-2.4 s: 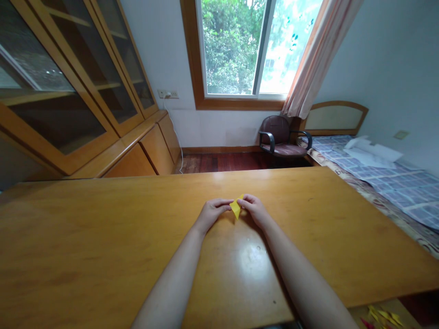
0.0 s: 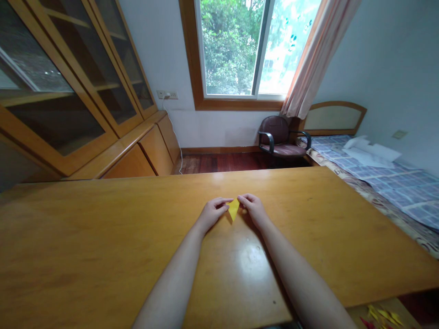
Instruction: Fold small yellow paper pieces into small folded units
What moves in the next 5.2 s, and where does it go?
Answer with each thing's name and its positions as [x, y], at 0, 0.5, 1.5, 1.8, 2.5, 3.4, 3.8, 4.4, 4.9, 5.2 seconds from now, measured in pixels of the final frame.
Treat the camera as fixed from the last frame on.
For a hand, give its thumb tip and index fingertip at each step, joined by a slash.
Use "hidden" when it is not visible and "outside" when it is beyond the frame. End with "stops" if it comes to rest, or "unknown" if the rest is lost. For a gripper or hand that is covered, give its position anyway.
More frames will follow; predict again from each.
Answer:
folded yellow paper: [234, 208] [234, 208] [233, 208] [234, 208] [234, 206] [233, 205] [232, 205] [232, 202] [231, 200] [229, 198]
left hand: [228, 207]/[233, 201] [228, 208]/[234, 201] [228, 206]/[233, 200] [228, 206]/[233, 200] [228, 206]/[233, 200] [227, 204]/[230, 197] [228, 204]/[230, 197] [227, 202]/[229, 196] [226, 202]/[227, 195] [224, 199]/[225, 193]
right hand: [239, 197]/[241, 205] [241, 197]/[242, 205] [236, 201]/[238, 208] [239, 198]/[240, 206] [241, 197]/[240, 203] [238, 198]/[238, 205] [235, 202]/[237, 210] [233, 205]/[235, 212] [232, 206]/[234, 212] [231, 207]/[231, 212]

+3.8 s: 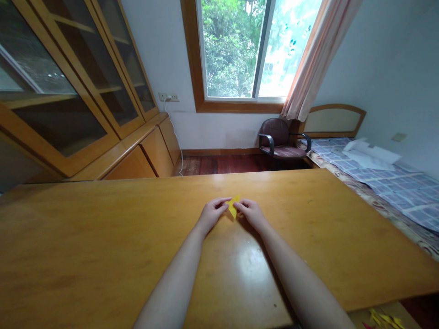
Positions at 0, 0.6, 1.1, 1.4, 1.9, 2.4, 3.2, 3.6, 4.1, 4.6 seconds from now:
folded yellow paper: [233, 207] [232, 204] [231, 201] [230, 200] [228, 199] [227, 198] [225, 198] [230, 202] [227, 207] [227, 210]
left hand: [228, 205]/[231, 199] [227, 204]/[229, 198] [226, 203]/[228, 197] [225, 201]/[226, 195] [223, 200]/[223, 194] [222, 200]/[222, 193] [220, 198]/[219, 191] [226, 203]/[227, 195] stops

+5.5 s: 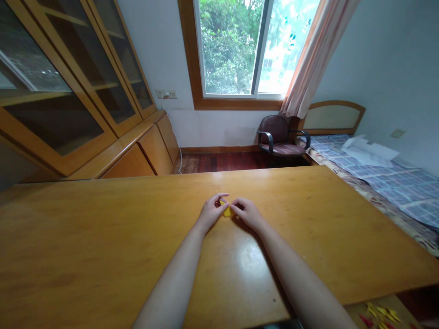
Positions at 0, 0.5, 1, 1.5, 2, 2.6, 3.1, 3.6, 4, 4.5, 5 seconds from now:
folded yellow paper: [226, 209] [226, 208] [223, 202] [229, 205] [233, 207] [232, 207] [233, 206] [237, 202] [233, 203] [234, 205] [241, 198]
left hand: [228, 204]/[228, 196] [226, 201]/[223, 192] [219, 196]/[216, 189] [225, 201]/[226, 198] [229, 204]/[229, 205] [229, 204]/[229, 206] [229, 205]/[230, 207] [226, 203]/[226, 207] [225, 199]/[226, 199] [229, 205]/[229, 208] [224, 200]/[225, 203]
right hand: [231, 206]/[231, 209] [235, 206]/[234, 209] [239, 198]/[238, 201] [235, 202]/[235, 204] [240, 197]/[240, 205] [234, 202]/[239, 209] [234, 204]/[239, 210] [242, 196]/[247, 204] [238, 199]/[244, 206] [236, 202]/[242, 209] [246, 194]/[250, 202]

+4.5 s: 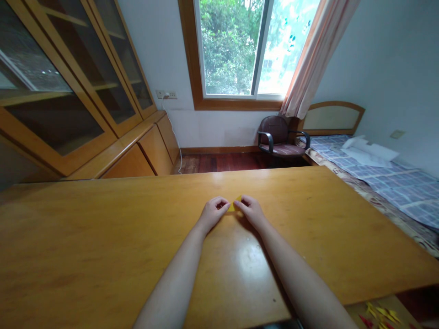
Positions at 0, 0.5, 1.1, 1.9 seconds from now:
folded yellow paper: [233, 205] [241, 199] [233, 205] [231, 207]
right hand: [236, 202]/[241, 209] [245, 194]/[250, 202] [235, 202]/[235, 204] [233, 204]/[233, 207]

